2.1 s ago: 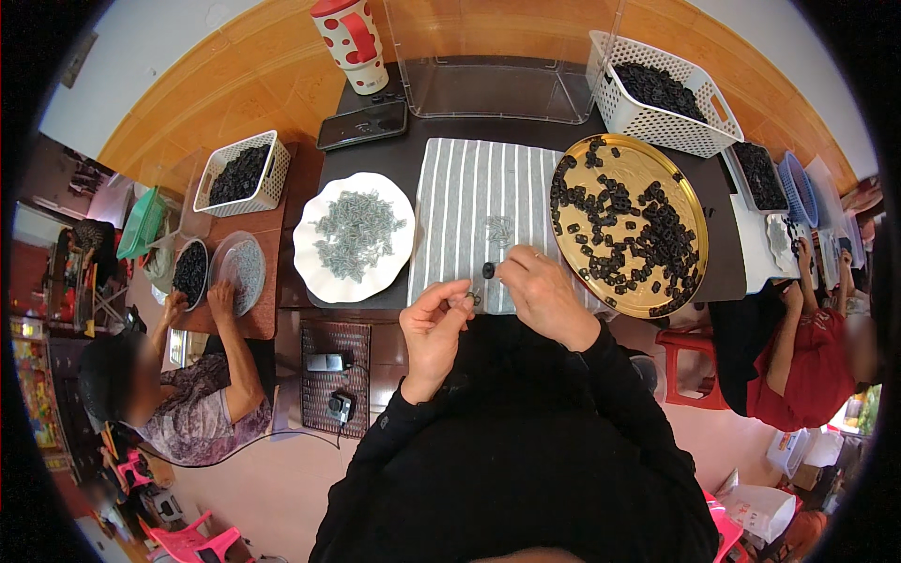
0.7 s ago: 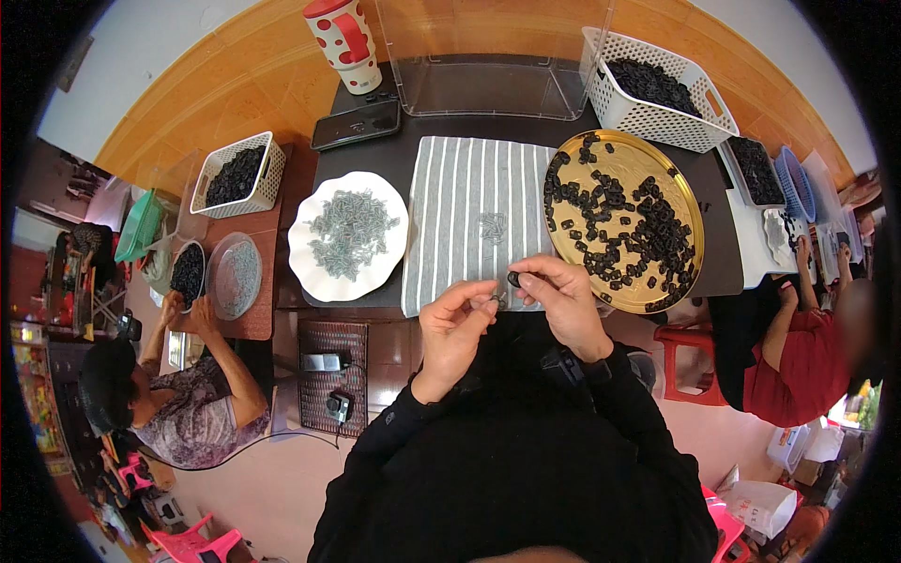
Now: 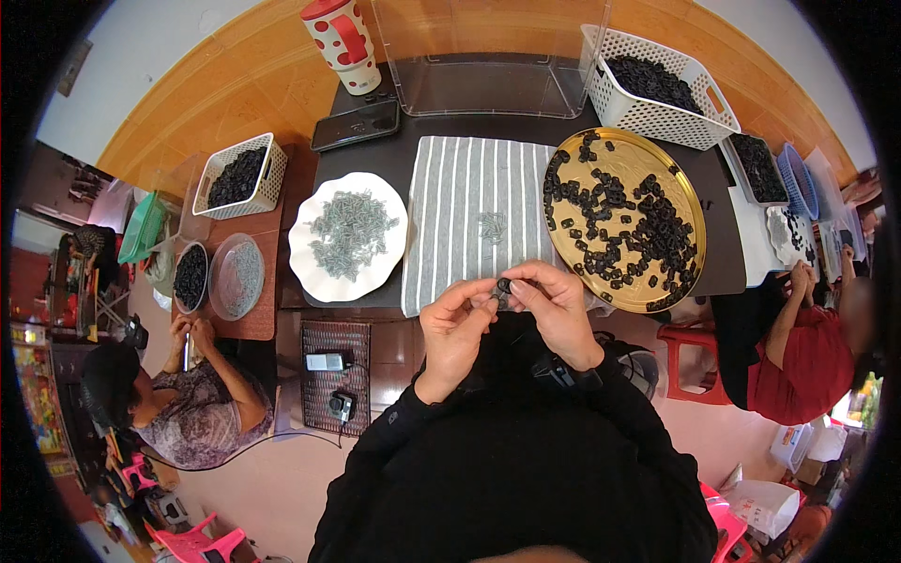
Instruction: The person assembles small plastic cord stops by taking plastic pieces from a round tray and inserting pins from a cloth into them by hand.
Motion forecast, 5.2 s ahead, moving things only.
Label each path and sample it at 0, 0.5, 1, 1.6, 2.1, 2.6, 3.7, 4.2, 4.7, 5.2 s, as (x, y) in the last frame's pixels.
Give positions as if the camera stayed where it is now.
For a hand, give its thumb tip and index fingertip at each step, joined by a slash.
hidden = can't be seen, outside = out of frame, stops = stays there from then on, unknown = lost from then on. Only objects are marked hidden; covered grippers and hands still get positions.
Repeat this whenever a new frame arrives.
black plastic cord stop housing: (504, 286) (499, 287) (500, 289) (507, 298) (511, 303) hidden hidden hidden hidden hidden
small black plastic cord stop piece: hidden hidden hidden hidden hidden hidden hidden (510, 297) (458, 283) (472, 281)
left hand: (494, 304)/(494, 281) (492, 299)/(490, 274) (492, 302)/(490, 275) (501, 309)/(502, 288) (508, 313)/(508, 293) (494, 308)/(495, 280) (498, 309)/(502, 290) (499, 300)/(502, 282) (456, 285)/(458, 269) (469, 287)/(470, 268)
right hand: (513, 284)/(502, 278) (503, 301)/(499, 278) (507, 300)/(505, 275) (516, 307)/(510, 283) (521, 305)/(516, 288) (670, 110)/(659, 96) (571, 224)/(570, 220) (521, 293)/(525, 291) (500, 275)/(496, 265) (500, 267)/(498, 268)

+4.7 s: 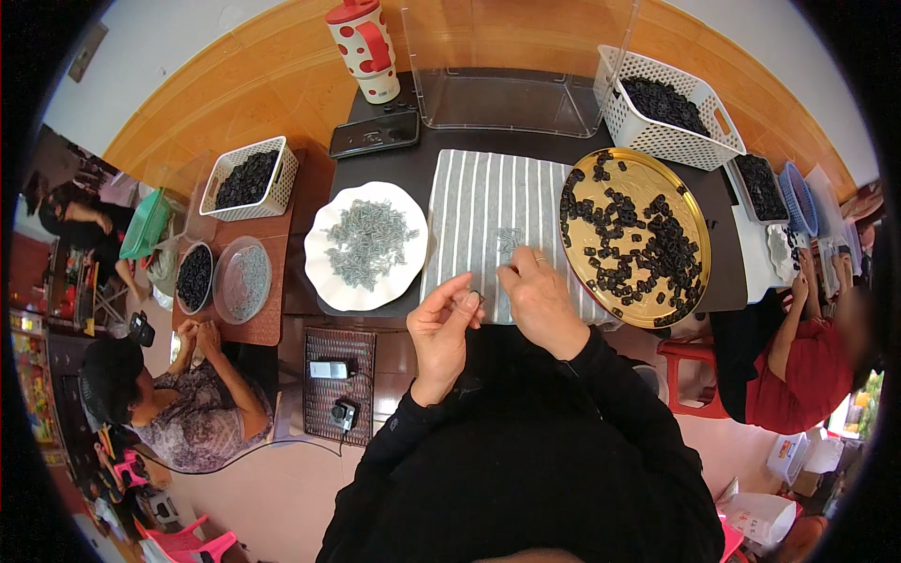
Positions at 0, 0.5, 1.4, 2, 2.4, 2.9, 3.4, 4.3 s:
small black plastic cord stop piece: (476, 296) (490, 294) (504, 302) (496, 300) (495, 287) hidden hidden hidden
left hand: (473, 297)/(476, 282) (487, 299)/(488, 281) (500, 309)/(506, 289) (494, 306)/(498, 289) (490, 296)/(493, 278) (509, 286)/(513, 269) (524, 288)/(526, 289) (524, 266)/(520, 269)
right hand: (515, 289)/(512, 279) (518, 281)/(515, 282) (515, 298)/(516, 299) (536, 286)/(534, 275) (548, 289)/(546, 280) (540, 282)/(537, 282) (534, 289)/(533, 285) (543, 261)/(542, 244)

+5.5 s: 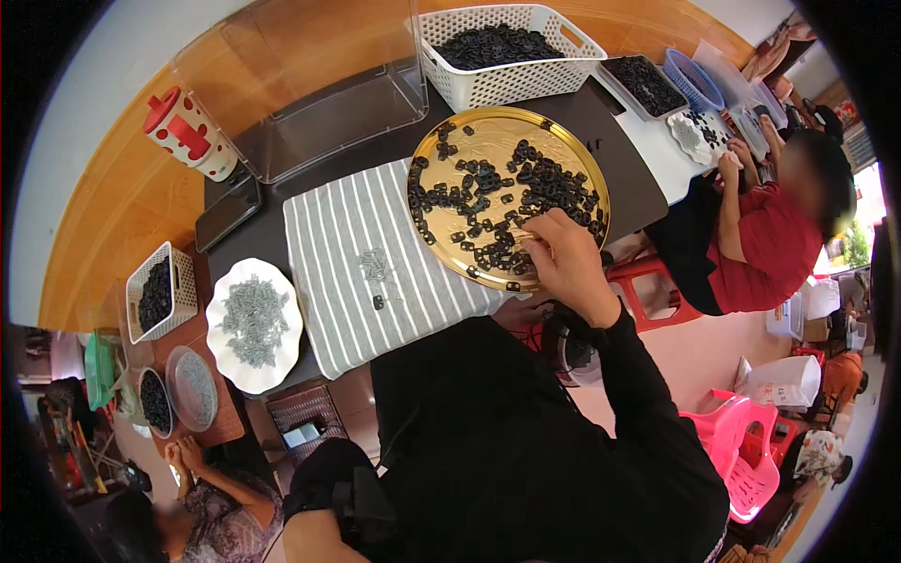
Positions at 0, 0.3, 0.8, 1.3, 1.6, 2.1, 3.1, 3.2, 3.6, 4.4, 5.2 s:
left hand: outside outside (386, 405)/(386, 389) (375, 319)/(371, 297) (375, 314)/(364, 306) (363, 309)/(353, 299) (355, 311)/(348, 301) (359, 307)/(352, 298) (349, 308)/(346, 300) stops
right hand: (531, 240)/(530, 230) (519, 208)/(514, 192) (505, 211)/(497, 200) (509, 222)/(497, 205) (505, 214)/(499, 197) (594, 215)/(593, 207) (654, 274)/(655, 270) (631, 322)/(634, 311) (602, 350)/(595, 327) (592, 353)/(586, 326) (593, 349)/(584, 324)

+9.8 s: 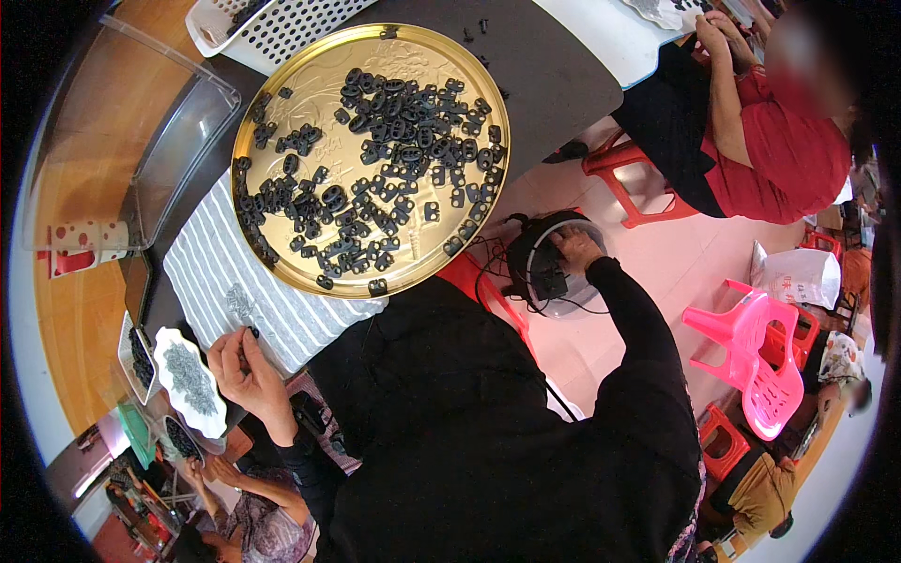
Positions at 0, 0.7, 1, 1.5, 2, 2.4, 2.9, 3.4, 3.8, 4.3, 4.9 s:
right hand: (563, 264)/(551, 231) (635, 170)/(631, 159) (609, 163)/(604, 150) (606, 229)/(595, 213) (583, 266)/(578, 234) (578, 267)/(579, 237) (574, 262)/(583, 237) (564, 264)/(574, 230) (562, 260)/(575, 230) (561, 264)/(574, 231) (567, 265)/(578, 231)

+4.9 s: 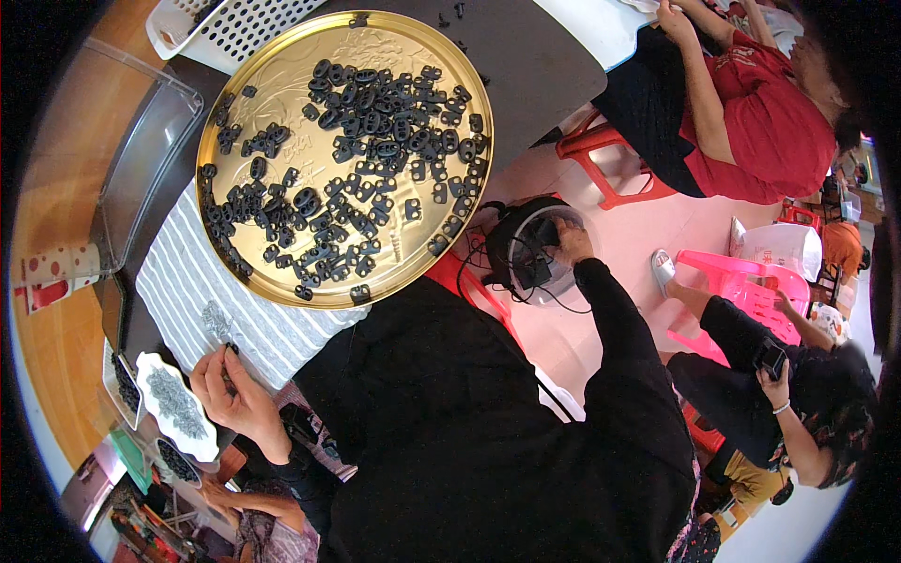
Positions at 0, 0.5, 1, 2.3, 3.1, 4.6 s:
right hand: (547, 251)/(556, 216) (542, 249)/(555, 218) (542, 249)/(555, 219) (558, 267)/(567, 233) (562, 265)/(572, 234) (572, 223)/(579, 225)

